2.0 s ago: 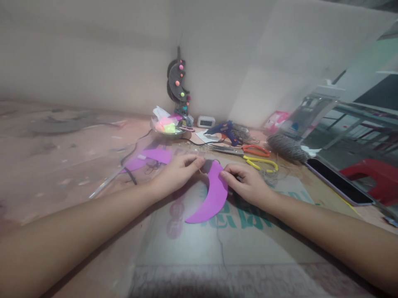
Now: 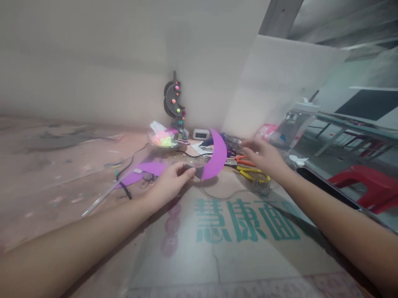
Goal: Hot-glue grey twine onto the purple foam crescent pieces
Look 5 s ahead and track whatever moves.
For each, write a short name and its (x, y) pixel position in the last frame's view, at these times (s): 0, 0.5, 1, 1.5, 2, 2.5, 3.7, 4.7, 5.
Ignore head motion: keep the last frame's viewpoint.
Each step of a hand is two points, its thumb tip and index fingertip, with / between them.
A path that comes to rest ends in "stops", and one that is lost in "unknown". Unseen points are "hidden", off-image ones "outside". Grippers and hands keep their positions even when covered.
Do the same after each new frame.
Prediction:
blue hot glue gun: (226, 142) (234, 135) (241, 128) (244, 174) (238, 182) stops

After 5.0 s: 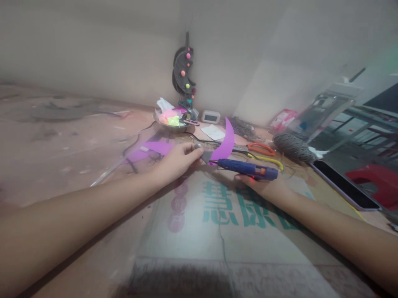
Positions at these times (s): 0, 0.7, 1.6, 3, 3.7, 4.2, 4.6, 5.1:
purple foam crescent with twine-wrapped tip: (227, 144) (227, 146) (232, 143) (230, 143) (231, 144) (230, 144) (230, 145) (237, 153)
blue hot glue gun: (248, 169) (250, 165) (256, 162) (252, 164) (253, 164) (253, 164) (252, 162) (284, 121)
right hand: (235, 175)/(242, 176) (237, 170)/(243, 173) (242, 167)/(245, 166) (239, 170)/(244, 171) (239, 169)/(245, 171) (239, 169)/(242, 166) (238, 168)/(241, 164) (275, 123)/(268, 132)

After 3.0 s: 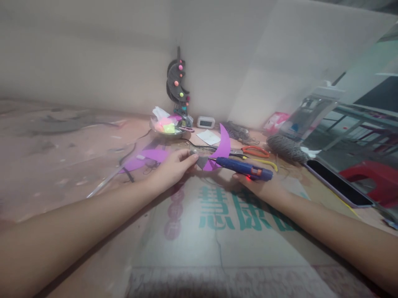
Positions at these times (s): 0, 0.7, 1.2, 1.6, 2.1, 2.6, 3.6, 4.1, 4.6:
purple foam crescent with twine-wrapped tip: (223, 148) (224, 149) (223, 149) (223, 150) (230, 157) (229, 159) (213, 139) (226, 154) (221, 163)
blue hot glue gun: (244, 168) (245, 168) (245, 168) (243, 166) (272, 125) (222, 128) (226, 131) stops
grey twine strand: (218, 184) (218, 184) (218, 184) (218, 184) (218, 184) (218, 184) (203, 174) (210, 170) (213, 168)
left hand: (200, 156)/(193, 167) (200, 157)/(193, 167) (201, 157)/(193, 168) (201, 158)/(192, 168) (201, 158)/(193, 168) (201, 159)/(193, 169) (199, 151)/(193, 158) (202, 167)/(197, 174) (202, 166)/(196, 175)
right hand: (234, 174)/(239, 174) (234, 173)/(239, 174) (233, 172)/(237, 169) (232, 172)/(235, 168) (265, 127)/(259, 135) (218, 135)/(222, 135) (203, 182)/(205, 185) (215, 171)/(213, 173) (220, 165)/(218, 165)

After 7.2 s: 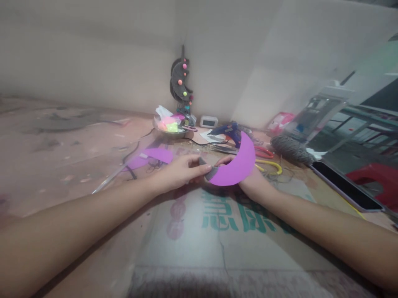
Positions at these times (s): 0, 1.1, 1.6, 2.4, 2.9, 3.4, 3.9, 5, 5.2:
purple foam crescent with twine-wrapped tip: (240, 166) (226, 143) (229, 149) (218, 142) (227, 147) (228, 147) (239, 152) stops
grey twine strand: (215, 170) (219, 163) (225, 169) (224, 165) (233, 172) (231, 170) (227, 168) (229, 173) (228, 173)
left hand: (213, 168)/(202, 176) (211, 166)/(205, 169) (225, 176)/(215, 184) (216, 163)/(209, 172) (224, 168)/(217, 177) (220, 172)/(212, 178) (220, 167)/(215, 171) (219, 171)/(215, 173) (219, 170)/(217, 169)
right hand: (220, 168)/(219, 167) (221, 159)/(222, 164) (226, 165)/(227, 170) (223, 162)/(224, 167) (238, 164)/(239, 172) (232, 162)/(233, 170) (232, 165)/(235, 170) (230, 170)/(234, 177) (229, 172)/(236, 181)

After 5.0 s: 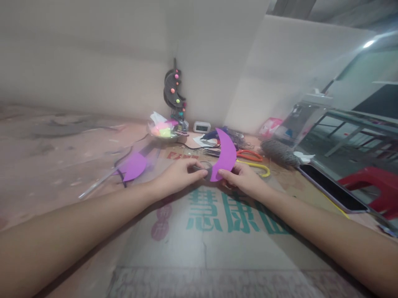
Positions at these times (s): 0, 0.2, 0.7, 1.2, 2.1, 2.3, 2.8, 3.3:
left hand: (206, 173)/(204, 176) (206, 172)/(206, 172) (210, 179)/(210, 181) (211, 179)/(210, 178) (210, 183)/(210, 183) stops

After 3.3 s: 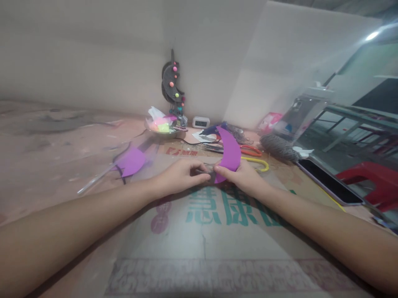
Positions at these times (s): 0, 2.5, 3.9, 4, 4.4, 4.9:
purple foam crescent with twine-wrapped tip: (231, 153) (207, 188) (208, 181) stops
blue hot glue gun: (212, 130) (212, 130) (212, 130) (212, 130) (217, 128) (236, 115)
grey twine strand: (214, 169) (203, 188) stops
yellow-handled scissors: (246, 159) (240, 157) (236, 155) stops
left hand: (209, 177)/(207, 180) (202, 155)/(193, 169) stops
right hand: (214, 167)/(215, 171) (248, 161)/(243, 156) (235, 148)/(234, 139) (233, 147)/(231, 137) (217, 139)/(219, 134) (229, 126)/(230, 130)

